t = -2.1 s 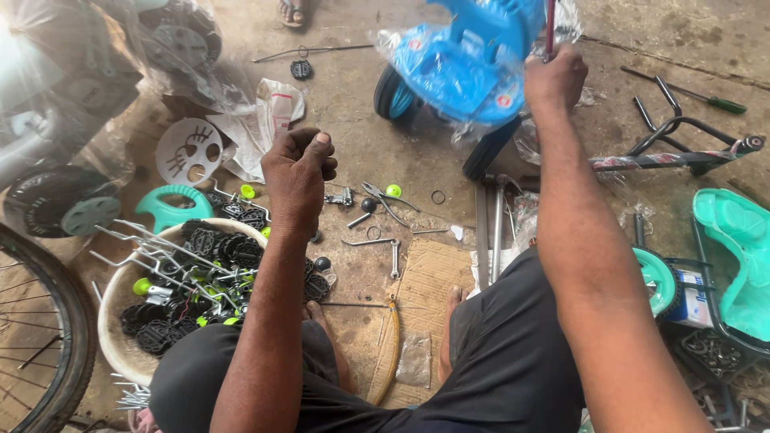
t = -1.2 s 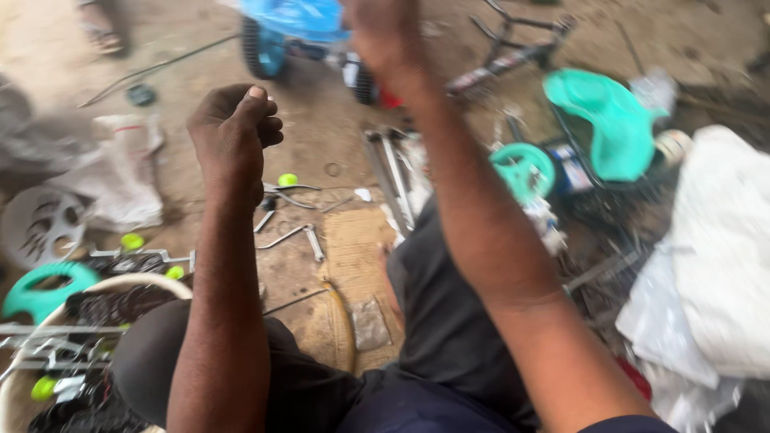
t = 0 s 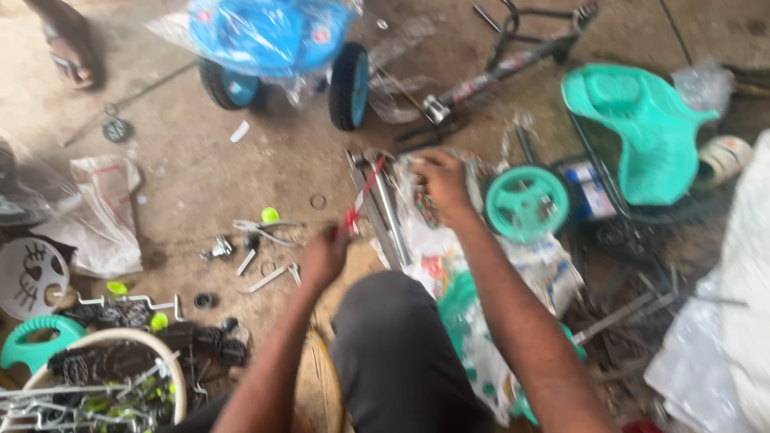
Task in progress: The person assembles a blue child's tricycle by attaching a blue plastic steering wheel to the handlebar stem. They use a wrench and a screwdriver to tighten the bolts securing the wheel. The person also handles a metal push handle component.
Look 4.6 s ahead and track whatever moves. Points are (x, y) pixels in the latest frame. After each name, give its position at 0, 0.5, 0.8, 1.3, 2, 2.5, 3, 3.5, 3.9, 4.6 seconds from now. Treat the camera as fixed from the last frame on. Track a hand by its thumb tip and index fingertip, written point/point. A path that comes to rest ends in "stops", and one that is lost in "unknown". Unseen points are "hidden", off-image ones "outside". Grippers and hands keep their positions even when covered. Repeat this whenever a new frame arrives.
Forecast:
red-handled screwdriver: (360, 204) (352, 274) stops
black metal tricycle frame: (505, 69) (517, 62) (516, 64) (511, 47) (238, 98) (198, 261) (205, 244) (191, 280) (196, 272) (243, 227)
black handlebar fork assembly: (577, 162) (577, 162) (577, 162) (577, 162) (577, 162) (577, 162) (577, 162) (577, 162) (577, 162) (595, 169)
left hand: (348, 231)/(340, 232) (336, 287)/(328, 280) (330, 285)/(324, 284) (315, 292)/(309, 290) (181, 252)/(219, 245) (190, 261)/(198, 254) (246, 279)/(261, 270) (238, 271)/(236, 256) (263, 239)/(228, 233) (254, 224)/(217, 212)
right hand: (417, 162)/(414, 157) (460, 93)/(470, 99) (469, 85)/(491, 89) (466, 70)/(469, 70) (236, 214)/(258, 191) (251, 265)/(249, 253) (256, 252)/(251, 242) (259, 245)/(261, 234) (334, 201)/(338, 178) (625, 228)/(637, 216)

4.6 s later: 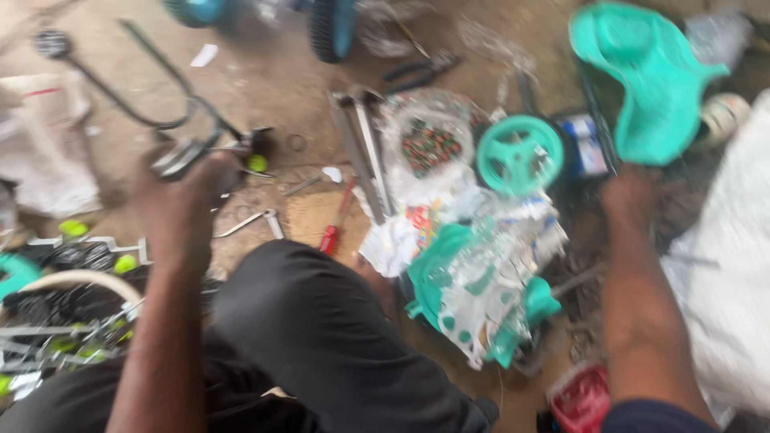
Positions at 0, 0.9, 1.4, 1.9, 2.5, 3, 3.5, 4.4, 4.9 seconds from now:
black metal tricycle frame: (199, 142) (147, 162) (124, 170) (142, 172) (106, 181) (109, 171) (109, 181) (125, 183) (125, 213)
black handlebar fork assembly: (590, 120) (399, 34) (225, 227) (176, 238) (151, 226) (167, 195) (124, 219) (80, 230) outside
left hand: (221, 152)/(182, 140) (161, 172)/(124, 154) (197, 187)/(169, 158) (172, 203)/(179, 180) (70, 231)/(148, 176) (143, 197)/(135, 165) (117, 217)/(136, 163) (134, 217)/(147, 168) (9, 160)/(78, 155)
right hand: (613, 181)/(626, 169) (491, 6)/outside (280, 145)/(263, 104) (252, 149)/(223, 110) (208, 126)/(180, 89) (153, 117)/(163, 75) (205, 166)/(212, 149) (178, 168)/(202, 133) (105, 131)/(117, 80)

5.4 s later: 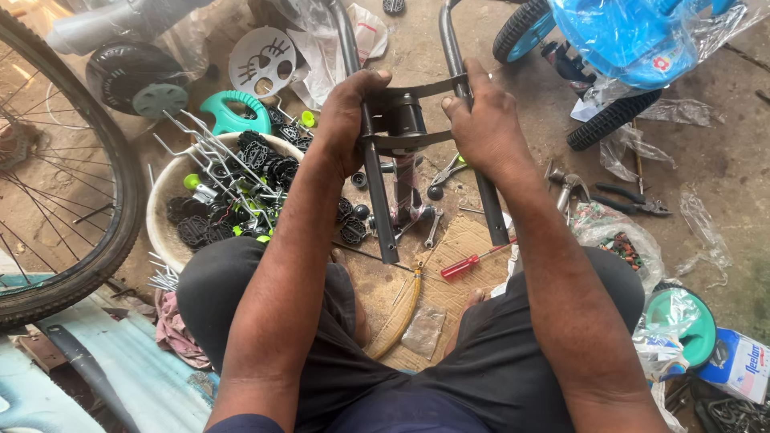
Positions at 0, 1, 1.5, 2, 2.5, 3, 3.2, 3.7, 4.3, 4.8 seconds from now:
black metal tricycle frame: (403, 156) (411, 197) (406, 190) (384, 192) (392, 191) (412, 187) (410, 192) (382, 168) (394, 173) (401, 162)
black handlebar fork assembly: (415, 114) (421, 168) (417, 162) (447, 171) (511, 151) (448, 230) (440, 240) stops
claw hammer: (564, 196) (564, 196) (564, 196) (564, 196) (564, 196) (564, 196) (558, 213) (526, 213) (392, 332) (510, 289)
left hand: (381, 77)/(392, 94) (390, 149)/(412, 151) (335, 130)/(399, 135) (372, 135)/(396, 166) (379, 132)/(402, 144) (403, 133)/(425, 141) (411, 144)/(430, 144) (347, 101)/(367, 103) (269, 91)/(311, 91) (301, 90)/(331, 87)
right hand: (451, 102)/(475, 59) (462, 164)/(484, 120) (461, 157)/(477, 112) (474, 169)/(494, 129) (530, 165)/(544, 153) (488, 219)/(496, 219) (535, 223)/(547, 226) (522, 215)/(529, 222) (466, 242)/(483, 201) (474, 235)/(470, 210)

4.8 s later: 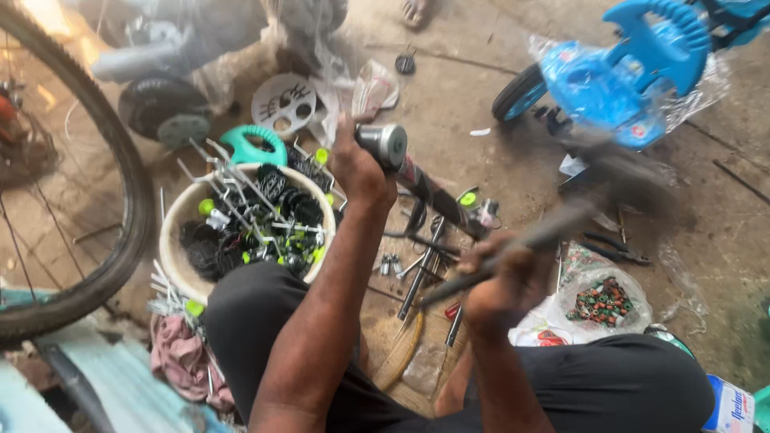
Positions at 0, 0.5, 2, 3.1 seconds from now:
black metal tricycle frame: (421, 186) (432, 181) (412, 195) (418, 225)
claw hammer: (547, 229) (525, 202) (570, 207) (539, 328)
left hand: (344, 120)/(368, 120) (354, 112)/(377, 111) (394, 126)/(421, 144) (394, 226)/(426, 228)
right hand: (489, 244)/(485, 224) (469, 229)/(474, 202) (451, 221)/(464, 196) (429, 262)/(454, 217)

